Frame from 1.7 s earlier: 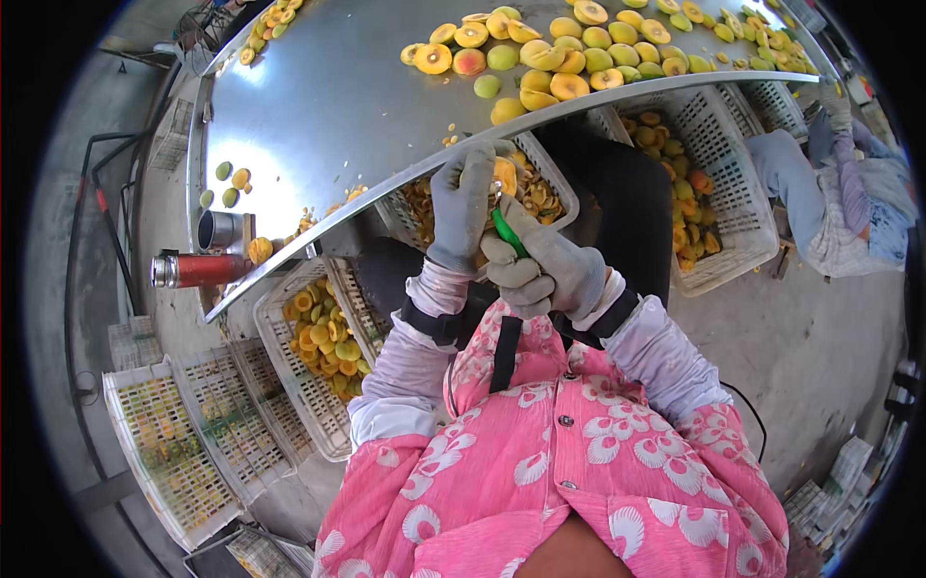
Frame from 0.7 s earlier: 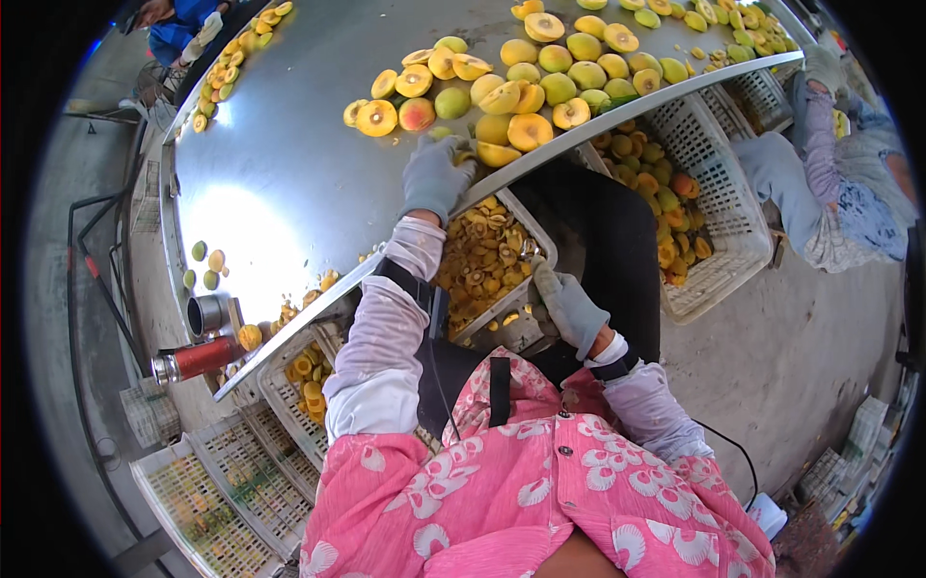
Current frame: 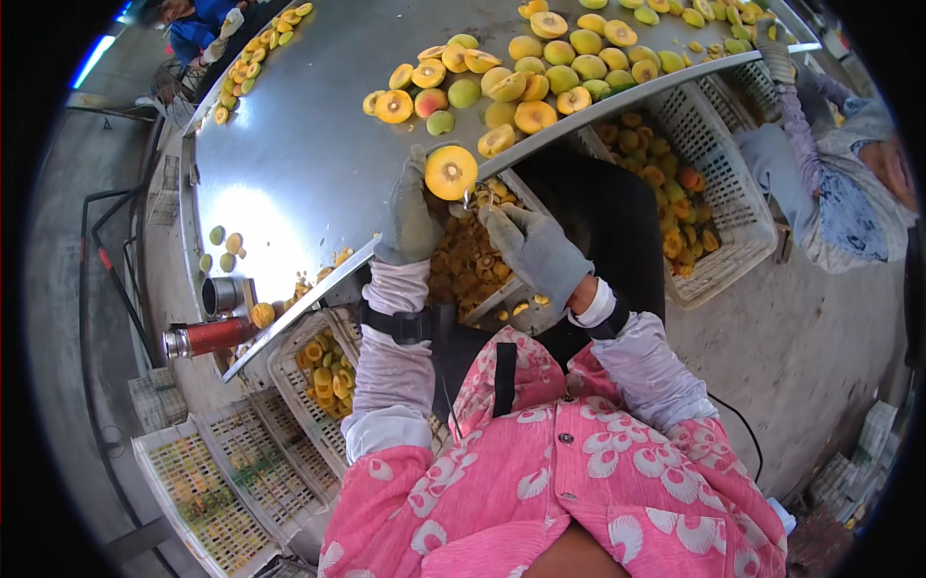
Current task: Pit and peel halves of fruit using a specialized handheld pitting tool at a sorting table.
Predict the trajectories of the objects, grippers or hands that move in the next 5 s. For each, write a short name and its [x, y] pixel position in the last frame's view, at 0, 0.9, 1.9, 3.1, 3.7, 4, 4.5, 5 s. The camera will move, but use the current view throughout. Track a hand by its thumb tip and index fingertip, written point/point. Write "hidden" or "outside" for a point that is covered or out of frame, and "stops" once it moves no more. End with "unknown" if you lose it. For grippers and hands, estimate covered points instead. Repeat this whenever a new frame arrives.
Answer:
green-handled pitting tool: [483, 211] [482, 245] [477, 296] [498, 294] [471, 288] [467, 241] [550, 210] [505, 186]
yellow peach half: [450, 172] [466, 243] [466, 272] [497, 265] [398, 295] hidden hidden hidden
yellow peach half: [496, 140] [496, 140] [496, 140] [496, 140] [496, 140] [496, 140] [492, 139] [491, 161]
left hand: [412, 150]/[452, 152] [441, 204]/[462, 168] [446, 207]/[475, 192] [478, 192]/[515, 222] [376, 263]/[393, 255] [324, 283]/[323, 277] [495, 139]/[466, 138] [451, 134]/[489, 134]
right hand: [489, 217]/[481, 227] [482, 245]/[471, 278] [483, 262]/[492, 318] [508, 261]/[513, 325] [479, 260]/[483, 311] [462, 248]/[485, 245] [550, 221]/[545, 220] [509, 201]/[504, 205]

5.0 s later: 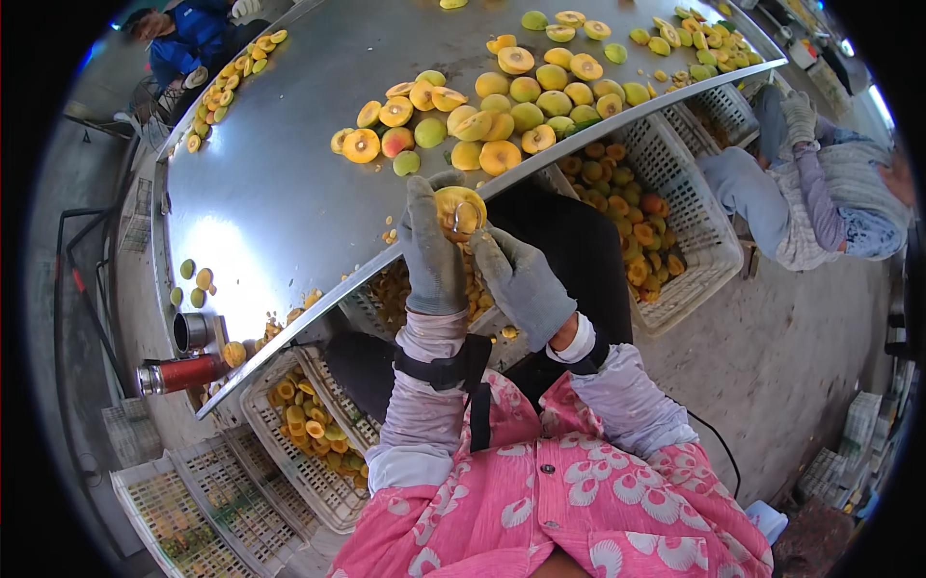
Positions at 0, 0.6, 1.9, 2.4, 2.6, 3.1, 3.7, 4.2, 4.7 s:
green-handled pitting tool: [472, 231] [453, 329] [473, 276] [467, 242] [442, 238] [454, 307] [468, 302] [449, 282] [515, 279]
yellow peach half: [459, 212] [447, 318] hidden hidden hidden hidden hidden hidden hidden
small green peach half: [407, 163] [407, 163] [407, 163] [419, 192] [427, 222] [446, 258] [457, 256] hidden hidden
left hand: [419, 182]/[456, 180] [419, 252]/[461, 255] [386, 188]/[371, 172] [402, 176]/[415, 177] [386, 199]/[433, 196] [416, 217]/[461, 237] [434, 226]/[476, 251] [294, 281]/[288, 275] [379, 109]/[359, 95]
right hand: [476, 247]/[471, 249] [464, 312]/[467, 358] [464, 282]/[479, 281] [463, 252]/[453, 261] [445, 252]/[433, 267] [463, 271]/[461, 330] [472, 272]/[483, 328] [438, 287]/[460, 289] [499, 284]/[509, 285]

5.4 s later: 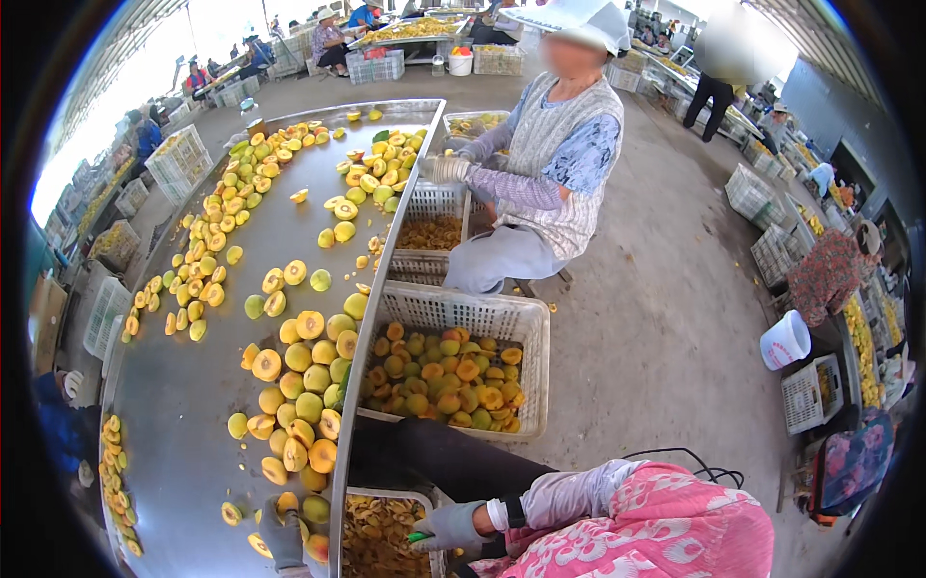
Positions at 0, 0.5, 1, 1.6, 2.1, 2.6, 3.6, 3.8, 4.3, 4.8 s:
green-handled pitting tool: [418, 536] [387, 543] [399, 576] outside outside outside [362, 554] [364, 570] outside outside
orange-yellow peach half: hidden [397, 577] outside outside outside outside hidden hidden hidden hidden
red-blushed peach half: [317, 548] [317, 548] [317, 548] [317, 548] [317, 548] [317, 548] [308, 552] [344, 571] [374, 569] outside
left hand: [285, 509]/[276, 498] [391, 570]/[371, 547] outside/[339, 568] outside outside outside [286, 555]/[297, 532] outside/[320, 550] [342, 574]/[348, 554] outside/[373, 570]
right hand: [415, 549]/[424, 538] [377, 553]/[385, 562] outside/[403, 577] outside outside outside [366, 556]/[396, 569] [366, 573]/outside [389, 573]/outside outside

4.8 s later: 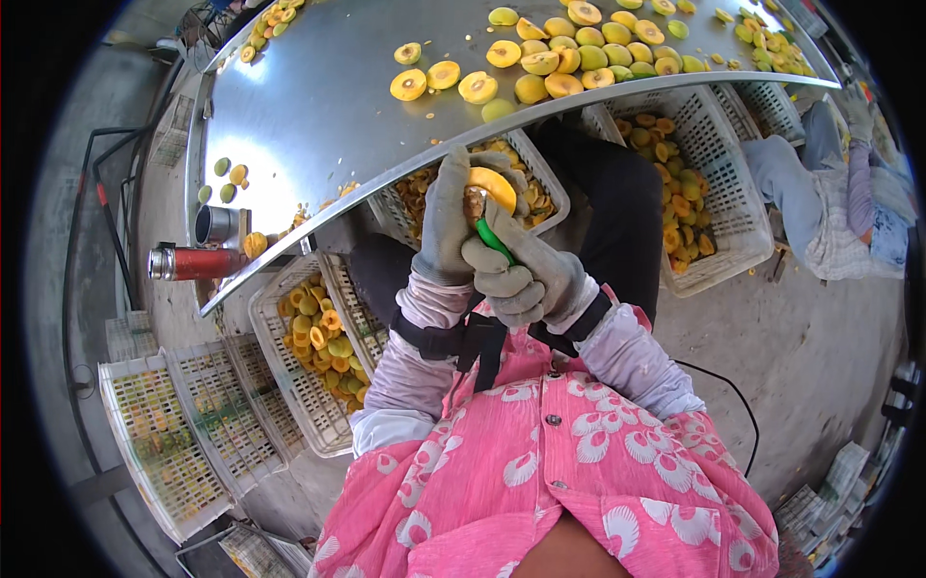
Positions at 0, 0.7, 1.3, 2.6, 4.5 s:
green-handled pitting tool: [491, 237] [493, 202] [472, 156] [475, 232] [464, 206]
yellow peach half: [408, 84] [408, 84] [459, 141] [472, 188] hidden
yellow peach half: [443, 74] [443, 74] [443, 74] [443, 74] [452, 181]
left hand: [458, 153]/[507, 166] [383, 91]/[352, 91] [423, 121]/[449, 115] [443, 159]/[479, 161] [407, 157]/[453, 156]
right hand: [500, 207]/[509, 263] [482, 205]/[499, 212] [475, 165]/[463, 180] [481, 205]/[490, 253] [466, 211]/[457, 230]

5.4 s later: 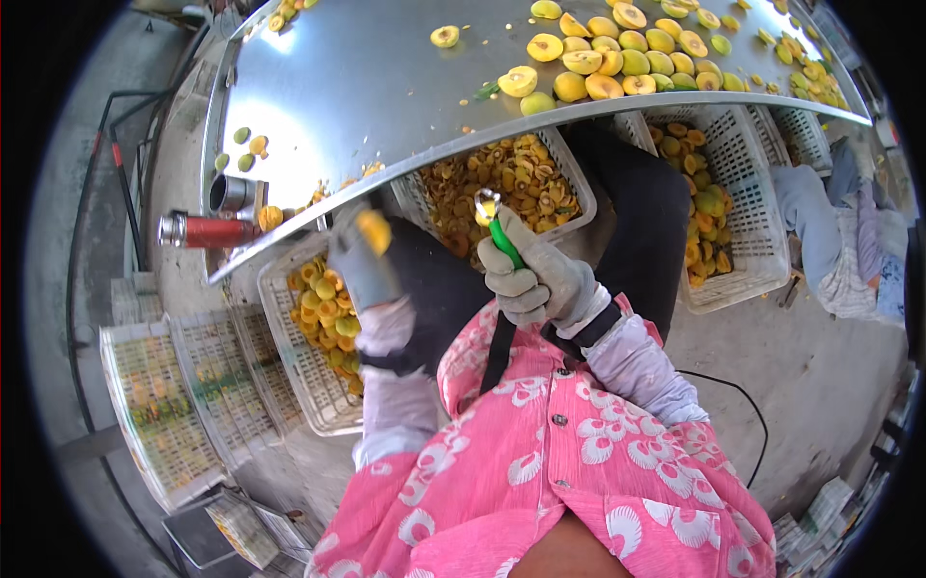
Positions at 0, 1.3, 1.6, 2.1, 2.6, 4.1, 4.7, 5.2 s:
green-handled pitting tool: [502, 238] [513, 179] [516, 178] [491, 208] [488, 227] [474, 205] [554, 206] [563, 166]
yellow peach half: [518, 81] [488, 180] [475, 188] [477, 196] [489, 192] [384, 217] hidden hidden
left hand: [352, 215]/[363, 209] [449, 139]/[489, 134] [431, 156]/[483, 145] [424, 160]/[470, 148] [465, 145]/[494, 146] [357, 199]/[369, 197] [542, 101]/[538, 86] [521, 84]/[524, 82]
right hand: [515, 208]/[517, 264] [513, 189]/[514, 201] [518, 198]/[504, 220] [492, 217]/[481, 240] [494, 210]/[489, 256] [479, 206]/[493, 230] [546, 208]/[556, 209] [559, 170]/[551, 177]

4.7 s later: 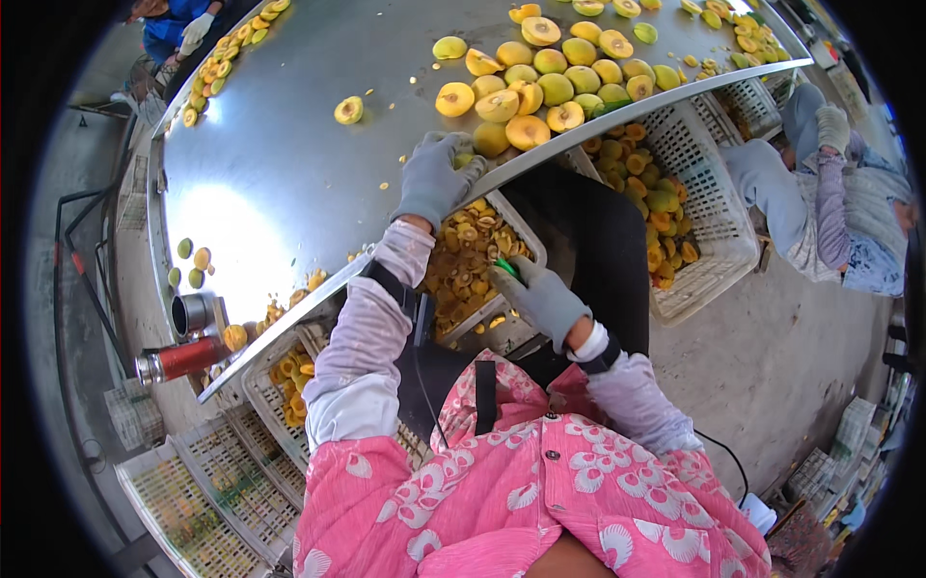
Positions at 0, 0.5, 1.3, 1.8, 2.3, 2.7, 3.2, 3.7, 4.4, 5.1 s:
green-handled pitting tool: [506, 267] [506, 229] [494, 259] [489, 309] [501, 279] [526, 211] [514, 217] [508, 256] [497, 303] [506, 300]
green-skinned peach half: [463, 158] [457, 155] [528, 271] [470, 268] hidden hidden hidden hidden hidden hidden
yellow peach half: [454, 98] [454, 98] [454, 98] [454, 98] [454, 98] [464, 113] [496, 195] [495, 250] [485, 247] [510, 253]
left hand: [471, 157]/[464, 140] [444, 145]/[448, 138] [465, 197]/[514, 201] [420, 230]/[461, 231] [349, 187]/[335, 177] [467, 114]/[446, 106] [423, 159]/[488, 160] [437, 196]/[498, 200] [459, 206]/[497, 212] [483, 204]/[524, 223]
right hand: [498, 275]/[509, 266] [502, 239]/[496, 241] [501, 267]/[477, 281] [500, 278]/[502, 337] [507, 253]/[499, 298] [530, 221]/[519, 249] [503, 227]/[507, 217] [498, 272]/[504, 260] [500, 269]/[504, 329] [512, 268]/[520, 325]

